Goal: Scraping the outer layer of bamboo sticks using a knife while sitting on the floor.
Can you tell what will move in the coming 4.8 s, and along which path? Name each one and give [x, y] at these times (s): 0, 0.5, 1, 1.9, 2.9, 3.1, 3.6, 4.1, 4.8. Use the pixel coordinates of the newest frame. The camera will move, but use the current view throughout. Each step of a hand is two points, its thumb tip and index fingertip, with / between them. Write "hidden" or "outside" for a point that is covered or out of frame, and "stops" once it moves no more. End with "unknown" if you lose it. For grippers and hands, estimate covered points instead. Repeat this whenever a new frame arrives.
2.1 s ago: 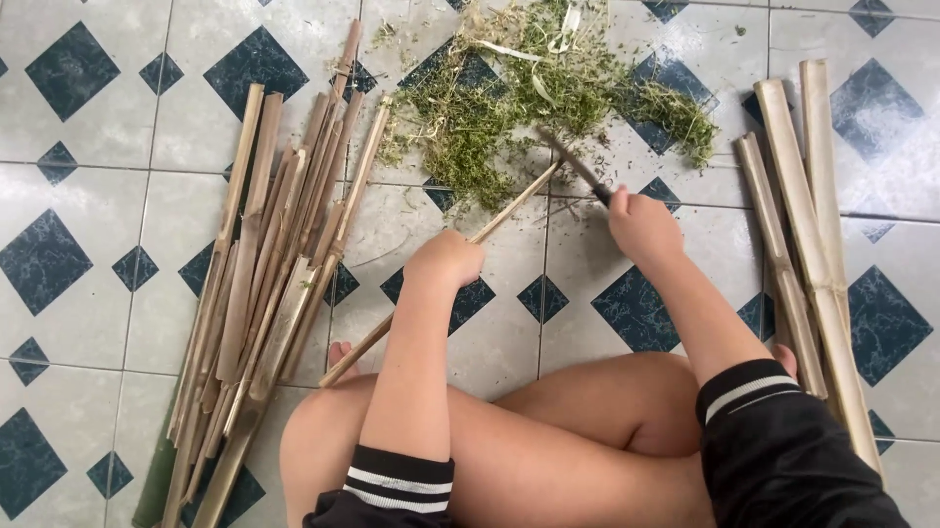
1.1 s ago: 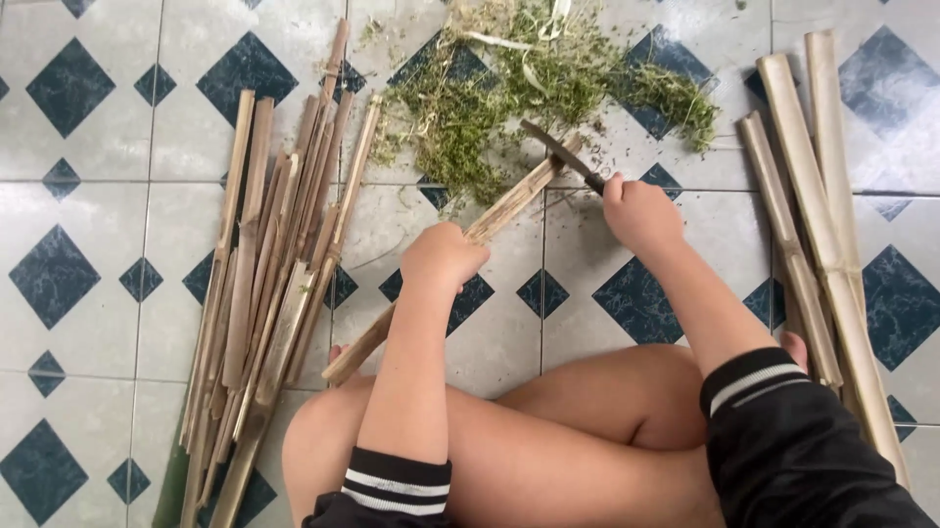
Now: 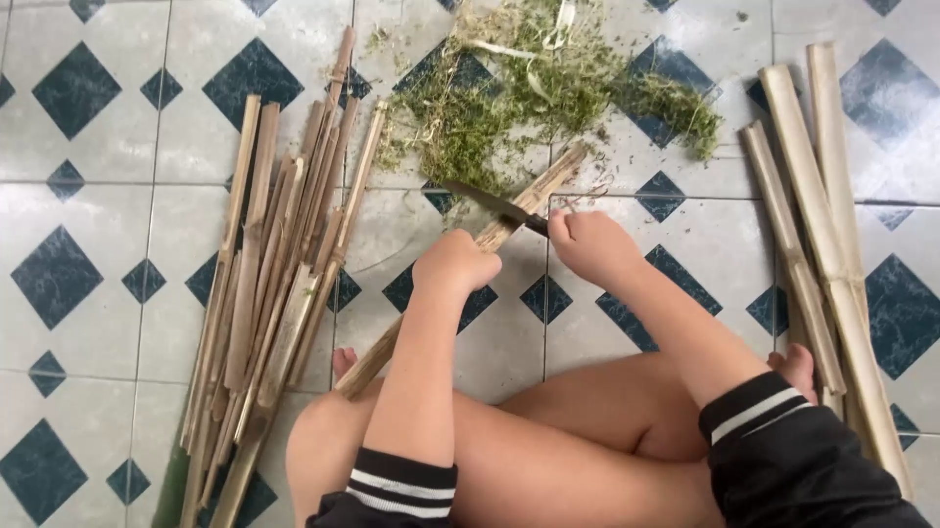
black-handled knife: [515, 213] [541, 180] [526, 196] [524, 205] [546, 184] [521, 212] [544, 192] [556, 184] [547, 176]
left hand: [486, 266]/[470, 258] [489, 260]/[475, 254] [487, 270]/[473, 261] [491, 277]/[474, 269] [490, 283]/[477, 279] [487, 286]/[478, 285] [492, 285]/[484, 285] [492, 278]/[477, 273] [483, 276]/[474, 250]
right hand: [559, 216]/[571, 254] [587, 186]/[595, 222] [568, 204]/[583, 234] [561, 211]/[579, 245] [585, 192]/[595, 226] [560, 214]/[572, 249] [584, 207]/[592, 243] [599, 198]/[608, 228] [580, 190]/[595, 224]

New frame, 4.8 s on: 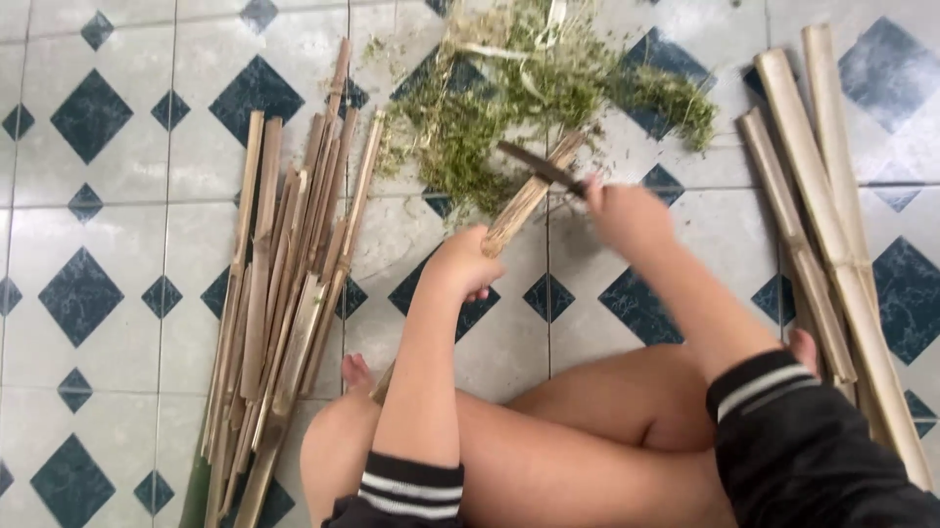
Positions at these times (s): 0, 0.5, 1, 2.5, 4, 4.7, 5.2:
weathered split bamboo strip: [472, 271] [461, 293] [446, 322] [449, 309] stops
black-handled knife: [557, 173] [546, 196] [526, 212] [538, 209] [545, 197] [540, 195] [552, 180]
left hand: [493, 271]/[485, 247] [475, 273]/[475, 263] [462, 289]/[468, 275] [469, 294]/[465, 278] [460, 283]/[457, 268] [467, 285]/[460, 270] [469, 280]/[454, 270]
right hand: [589, 187]/[605, 220] [574, 200]/[591, 245] [558, 209]/[575, 255] [570, 213]/[586, 252] [577, 207]/[595, 243] [565, 205]/[583, 221] [575, 196]/[594, 218]

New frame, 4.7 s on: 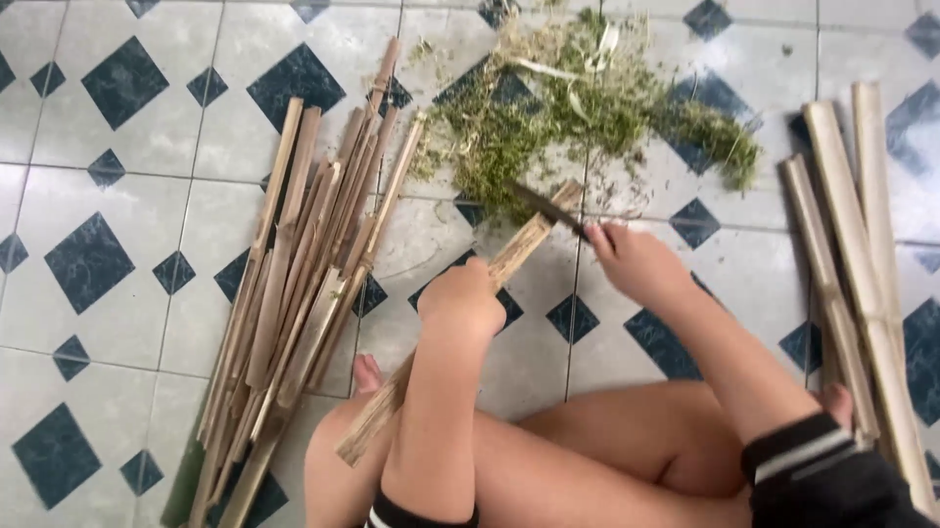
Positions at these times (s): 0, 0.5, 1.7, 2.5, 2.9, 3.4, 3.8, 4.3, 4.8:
black-handled knife: [562, 217] [577, 203] [563, 199] [560, 213] [545, 228] [558, 220] [552, 223] [552, 223] [561, 218]
right hand: [589, 230]/[603, 247] [600, 222]/[615, 244] [587, 223]/[604, 239] [580, 230]/[597, 253] [563, 247]/[579, 274] [574, 237]/[589, 263] [574, 244]/[592, 260] [577, 245]/[597, 265] [584, 246]/[600, 271]

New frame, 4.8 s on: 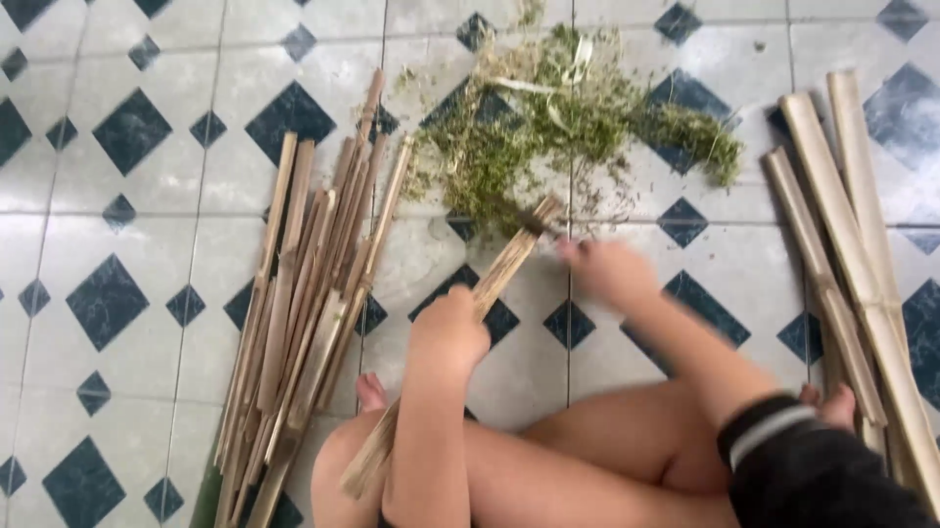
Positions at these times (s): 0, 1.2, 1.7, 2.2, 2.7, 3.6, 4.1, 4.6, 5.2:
weathered split bamboo strip: [452, 345] [446, 351] [444, 342] [456, 326] [483, 300] [475, 346] [508, 346] [529, 346] [522, 351]
black-handled knife: [540, 224] [514, 253] [520, 243] [562, 210] [691, 160] [592, 227] [589, 240] [655, 187] [575, 256]
left hand: [468, 320]/[462, 313] [460, 328]/[454, 318] [454, 332]/[451, 329] [466, 325]/[456, 319] [493, 311]/[478, 312] [496, 347]/[475, 353] [514, 360]/[505, 341] [536, 372]/[520, 357] [528, 373]/[513, 346]
right hand: [564, 250]/[584, 273] [540, 270]/[565, 294] [540, 262]/[569, 281] [580, 230]/[605, 259] [697, 180]/[666, 227] [630, 274]/[639, 276] [639, 276]/[644, 275] [684, 242]/[692, 248] [632, 283]/[642, 280]

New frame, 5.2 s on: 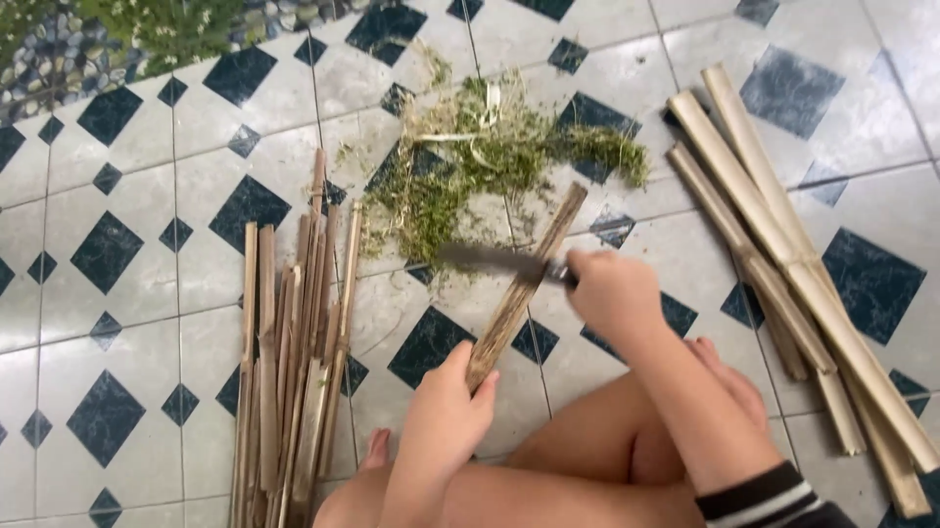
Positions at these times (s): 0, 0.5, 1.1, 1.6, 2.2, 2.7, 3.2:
weathered split bamboo strip: [482, 362] [487, 350] [503, 347] [509, 339] [509, 337] [508, 333] [517, 328]
black-handled knife: [521, 265] [563, 207] [661, 142] [719, 127] [709, 129] [696, 135] [691, 145]
left hand: [489, 382]/[475, 360] [492, 378]/[482, 370] [500, 385]/[487, 394] [494, 385]/[470, 359] [496, 380]/[476, 351] [505, 368]/[481, 327] [521, 359]/[498, 335]
right hand: [577, 280]/[585, 275] [604, 243]/[617, 246] [602, 224]/[621, 223] [618, 240]/[615, 208] [615, 234]/[623, 224] [610, 230]/[624, 206] [613, 227]/[632, 204]

